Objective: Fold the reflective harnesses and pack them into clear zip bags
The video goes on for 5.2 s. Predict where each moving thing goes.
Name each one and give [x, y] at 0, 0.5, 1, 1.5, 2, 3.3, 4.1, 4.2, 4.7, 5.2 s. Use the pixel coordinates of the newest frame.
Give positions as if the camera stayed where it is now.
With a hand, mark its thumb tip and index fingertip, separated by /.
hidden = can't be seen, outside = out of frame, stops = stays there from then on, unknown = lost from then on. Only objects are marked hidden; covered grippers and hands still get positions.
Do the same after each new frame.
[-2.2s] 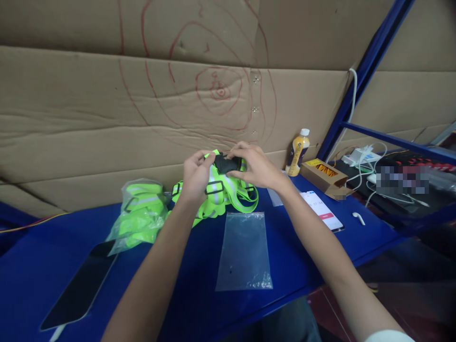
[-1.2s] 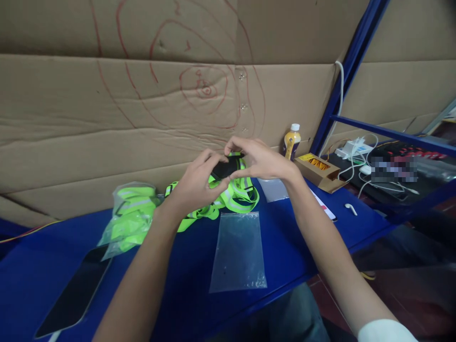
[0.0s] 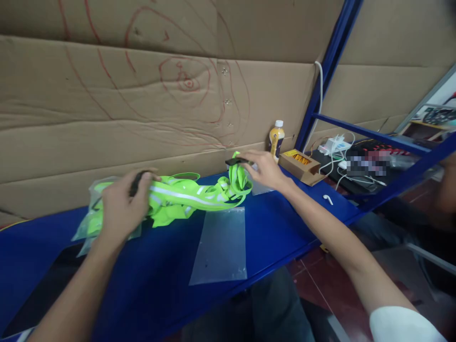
neon green reflective harness: [199, 195] [187, 160] [209, 209] [224, 204] [228, 206] [205, 188] [204, 167] [208, 168] [217, 155] [218, 157]
right hand: [244, 159]/[236, 155] [347, 122]/[343, 122] [276, 125]/[274, 122] [237, 167]/[218, 162] [236, 179]/[218, 176] [218, 168]/[206, 149] [205, 145]/[201, 145] [206, 138]/[210, 141] [235, 108]/[232, 128] [235, 107]/[245, 128]

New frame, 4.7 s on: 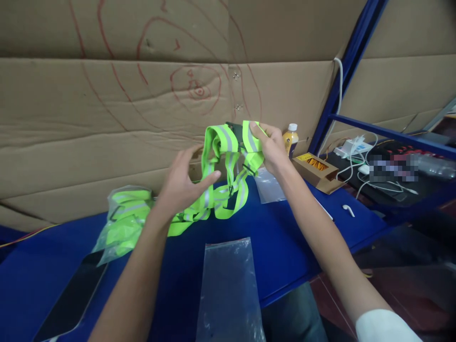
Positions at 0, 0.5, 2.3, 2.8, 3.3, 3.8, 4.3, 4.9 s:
neon green reflective harness: [229, 166] [230, 167] [223, 179] [223, 180] [226, 187] [206, 190] [205, 181] [206, 188]
left hand: [217, 172]/[207, 150] [212, 171]/[204, 160] [219, 163]/[208, 157] [221, 160]/[209, 164] [228, 169]/[216, 173] [188, 150]/[198, 171] [205, 170]/[200, 161] [196, 154]/[204, 169]
right hand: [250, 117]/[245, 136] [250, 116]/[259, 136] unknown

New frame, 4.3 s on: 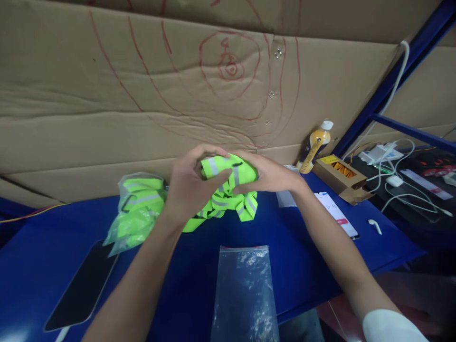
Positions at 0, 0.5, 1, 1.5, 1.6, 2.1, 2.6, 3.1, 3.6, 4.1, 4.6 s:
neon green reflective harness: [232, 182] [234, 191] [231, 173] [230, 185] [229, 185] [231, 171] [222, 170] [242, 227] [268, 261] [251, 238] [254, 241]
left hand: [234, 171]/[228, 158] [229, 151]/[231, 167] [239, 180]/[232, 163] unknown
right hand: [234, 195]/[220, 164] [246, 171]/[235, 178] [239, 186]/[229, 162] [239, 165]/[232, 169] [241, 161]/[227, 164] [236, 190]/[230, 158] [231, 178]/[222, 161] [245, 259]/[248, 202] [263, 248]/[254, 237] [253, 214]/[244, 203] [248, 239]/[238, 214]

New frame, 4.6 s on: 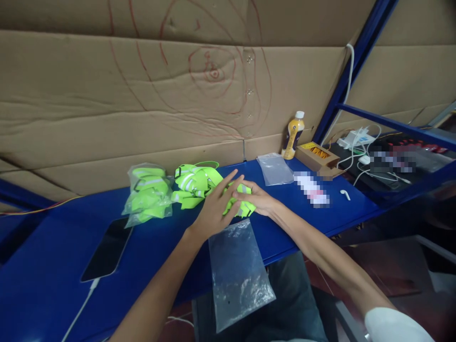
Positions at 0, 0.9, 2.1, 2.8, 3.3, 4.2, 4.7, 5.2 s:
neon green reflective harness: [239, 200] [260, 170] [267, 179] [258, 184] [256, 188] [249, 190] [249, 195] [248, 194]
clear zip bag: [239, 272] [223, 215] [230, 198] [220, 200] [220, 201] [216, 200] stops
left hand: [240, 202]/[244, 178] [236, 221]/[253, 209] [235, 186]/[239, 172] [255, 202]/[239, 167] [251, 201]/[242, 170] [249, 199]/[238, 179] [244, 202]/[241, 185] [241, 201]/[239, 185]
right hand: [232, 196]/[226, 184] [258, 166]/[260, 159] [266, 178]/[261, 169] [254, 184]/[250, 171] [249, 190]/[245, 176] [241, 192]/[246, 179] [242, 185]/[250, 188] [242, 192]/[246, 184]

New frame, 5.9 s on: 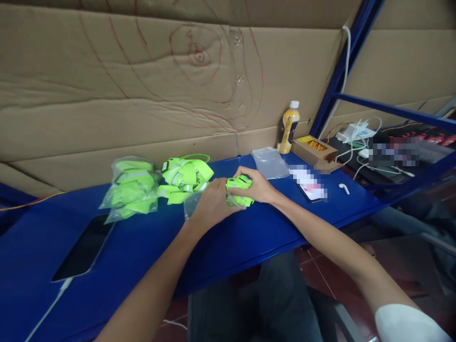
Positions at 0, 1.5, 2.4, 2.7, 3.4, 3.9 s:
neon green reflective harness: [237, 192] [221, 191] [222, 194] [217, 188] [202, 196] [221, 191]
clear zip bag: [210, 199] [207, 194] [213, 196] [213, 190] [206, 194] [221, 184]
left hand: [240, 204]/[230, 186] [231, 195]/[231, 180] [234, 197]/[229, 181] [232, 192]/[219, 170] [230, 190]/[223, 167] [227, 171]/[214, 159]
right hand: [229, 191]/[236, 182] [223, 195]/[231, 187] [225, 185]/[233, 183] [226, 191]/[229, 181] [224, 200]/[226, 198] [229, 171]/[238, 170]

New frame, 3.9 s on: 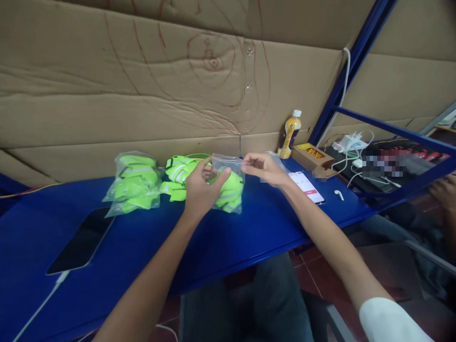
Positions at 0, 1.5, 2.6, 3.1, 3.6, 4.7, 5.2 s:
neon green reflective harness: [227, 191] [223, 191] [226, 197] [211, 176] [131, 168] [143, 178] [139, 165]
clear zip bag: [227, 184] [222, 188] [225, 194] [211, 172] [128, 166] [143, 177] [138, 163]
neon green reflective harness: [184, 170] [184, 170] [184, 170] [184, 170] [184, 170] [186, 172] [204, 139]
left hand: [233, 172]/[220, 160] [216, 164]/[218, 168] [228, 171]/[225, 173] [222, 167]/[209, 160] [147, 147]/[116, 146] [159, 167]/[152, 162] [164, 165]/[151, 145]
right hand: [237, 173]/[244, 172] [234, 166]/[236, 166] [227, 174]/[231, 173] [245, 156]/[240, 162] [232, 174]/[231, 182] [175, 182]/[185, 155] [203, 133]/[206, 134]

